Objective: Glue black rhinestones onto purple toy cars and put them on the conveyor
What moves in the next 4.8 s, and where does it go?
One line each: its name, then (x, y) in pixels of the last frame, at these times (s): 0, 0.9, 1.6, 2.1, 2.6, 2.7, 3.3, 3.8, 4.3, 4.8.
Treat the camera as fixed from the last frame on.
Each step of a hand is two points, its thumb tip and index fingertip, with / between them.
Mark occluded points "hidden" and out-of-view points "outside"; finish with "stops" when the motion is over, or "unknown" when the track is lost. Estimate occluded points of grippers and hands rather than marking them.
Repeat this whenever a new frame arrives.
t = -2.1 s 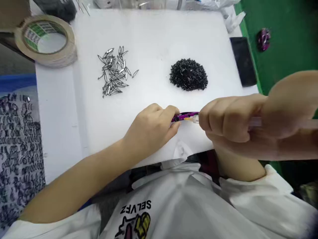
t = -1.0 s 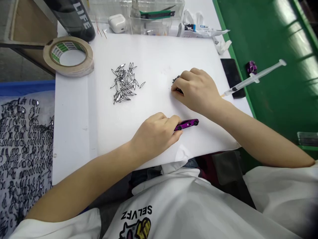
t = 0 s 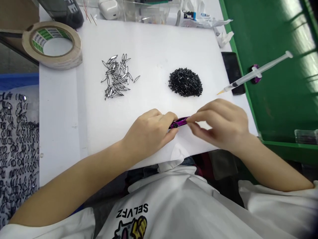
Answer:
purple toy car: (179, 123) (182, 123) (182, 130) stops
purple toy car: (255, 74) (255, 74) (255, 74) (255, 74) (255, 74) (255, 74) (255, 74) (255, 74) (275, 109) (262, 105)
tiny black rhinestone piece: (187, 120) (177, 125) hidden hidden hidden hidden hidden hidden hidden hidden
slim black-edged window piece: (137, 78) (137, 78) (137, 78) (158, 91) (188, 174) (189, 173) (189, 167) outside (312, 100) (271, 104)
left hand: (175, 127)/(174, 121) (176, 127)/(172, 122) (174, 146)/(180, 127) (162, 163)/(157, 156) (185, 175)/(183, 169) (193, 182)/(187, 168) (190, 170)/(185, 163) (190, 165)/(186, 158) (165, 192)/(164, 173) (176, 134)/(184, 120)
right hand: (192, 115)/(191, 118) (181, 126)/(180, 129) (156, 80)/(148, 84) (170, 94)/(165, 96) (195, 174)/(193, 176) (196, 175)/(193, 176) (193, 170)/(191, 170) outside (274, 99)/(279, 100) (278, 103)/(280, 103)

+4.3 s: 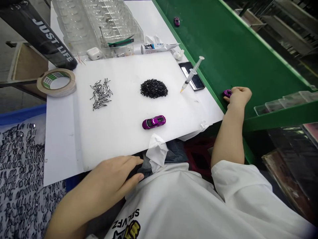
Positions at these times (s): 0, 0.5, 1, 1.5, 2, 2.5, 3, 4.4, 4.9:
purple toy car: (154, 122) (154, 122) (150, 118) (150, 115) (150, 115) (152, 119) (151, 122) hidden hidden
purple toy car: (228, 94) (204, 93) (177, 102) (177, 102) (177, 102) (177, 102) (177, 102) (177, 102) (174, 99)
slim black-edged window piece: (234, 81) (209, 90) (147, 110) (149, 109) (149, 111) hidden hidden hidden hidden
left hand: (142, 170)/(145, 160) (150, 126)/(155, 115) (146, 121)/(147, 114) (147, 114)/(148, 114) (143, 116)/(145, 118) (148, 121)/(150, 124) (146, 125)/(148, 117) unknown
right hand: (233, 88)/(234, 88) (214, 88)/(216, 88) (156, 113)/(155, 113) (157, 113)/(155, 113) (160, 109)/(155, 107) (159, 119)/(152, 114) (155, 122)/(147, 118) unknown

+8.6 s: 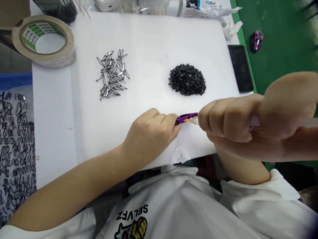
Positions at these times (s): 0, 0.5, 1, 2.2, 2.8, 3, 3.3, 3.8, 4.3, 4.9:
tiny black rhinestone piece: hidden hidden hidden (199, 76) (184, 121) (180, 123) (179, 124) hidden hidden hidden

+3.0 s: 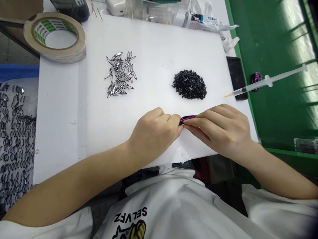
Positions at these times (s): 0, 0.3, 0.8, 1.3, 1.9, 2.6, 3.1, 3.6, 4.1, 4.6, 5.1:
purple toy car: (186, 119) (188, 119) (187, 119) (185, 120) (187, 120) (182, 118) (184, 117) (187, 123) (185, 129) stops
purple toy car: (256, 82) (256, 82) (256, 82) (256, 82) (256, 82) (256, 82) (266, 107) (240, 112) stops
white wiping tissue: (179, 158) (179, 158) (179, 158) (179, 158) (179, 158) (179, 158) (179, 158) (179, 158) (168, 158) (172, 166) (176, 161)
slim black-edged window piece: hidden hidden hidden hidden hidden hidden hidden hidden (134, 67) (192, 181) hidden
left hand: (183, 124)/(175, 123) (179, 123)/(175, 125) (178, 123)/(173, 126) (181, 125)/(175, 122) (181, 124)/(176, 122) (179, 126)/(178, 119) (176, 121)/(181, 123) (185, 130)/(189, 125) (163, 169)/(160, 162) (181, 173)/(181, 173) (181, 176)/(181, 181)
right hand: (187, 125)/(187, 125) (187, 129)/(183, 128) (186, 131)/(185, 129) (195, 121)/(191, 119) (186, 120)/(183, 113) (265, 90)/(257, 91) (246, 108)/(252, 100) (177, 86)/(166, 85) (138, 72)/(133, 69) (203, 181)/(199, 183) (212, 171)/(210, 173)

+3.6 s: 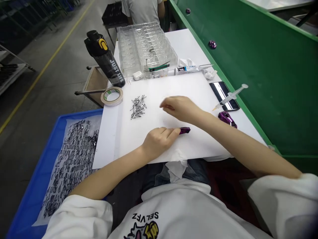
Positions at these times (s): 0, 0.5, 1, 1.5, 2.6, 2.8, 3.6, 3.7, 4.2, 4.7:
white wiping tissue: (175, 170) (176, 166) (179, 172) (180, 164) (173, 165) stops
slim black-edged window piece: hidden (146, 102) (187, 174) hidden (183, 126) (184, 126) (182, 128) (182, 128) hidden hidden
left hand: (175, 133)/(177, 130) (170, 171)/(168, 165) (183, 173)/(187, 177) (182, 174)/(183, 179) (178, 128)/(181, 126) (179, 128)/(180, 124) (174, 132)/(176, 130) (174, 132)/(176, 130) (175, 136)/(178, 133) (175, 137)/(176, 131)
right hand: (166, 109)/(162, 109) (148, 104)/(146, 103) (196, 174)/(193, 176) (205, 167)/(203, 169) (187, 124)/(185, 127) (187, 124)/(185, 127) (194, 118)/(188, 124) (194, 118)/(189, 124) (193, 125)/(189, 131) (185, 136)/(184, 133)

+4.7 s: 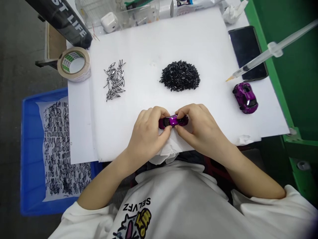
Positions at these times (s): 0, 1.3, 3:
purple toy car: (245, 98) (245, 98) (179, 116)
left hand: (166, 126)/(168, 118) (166, 126)/(166, 112) (173, 125)/(181, 131)
right hand: (179, 124)/(178, 120) (182, 125)/(176, 113) (300, 71)/outside

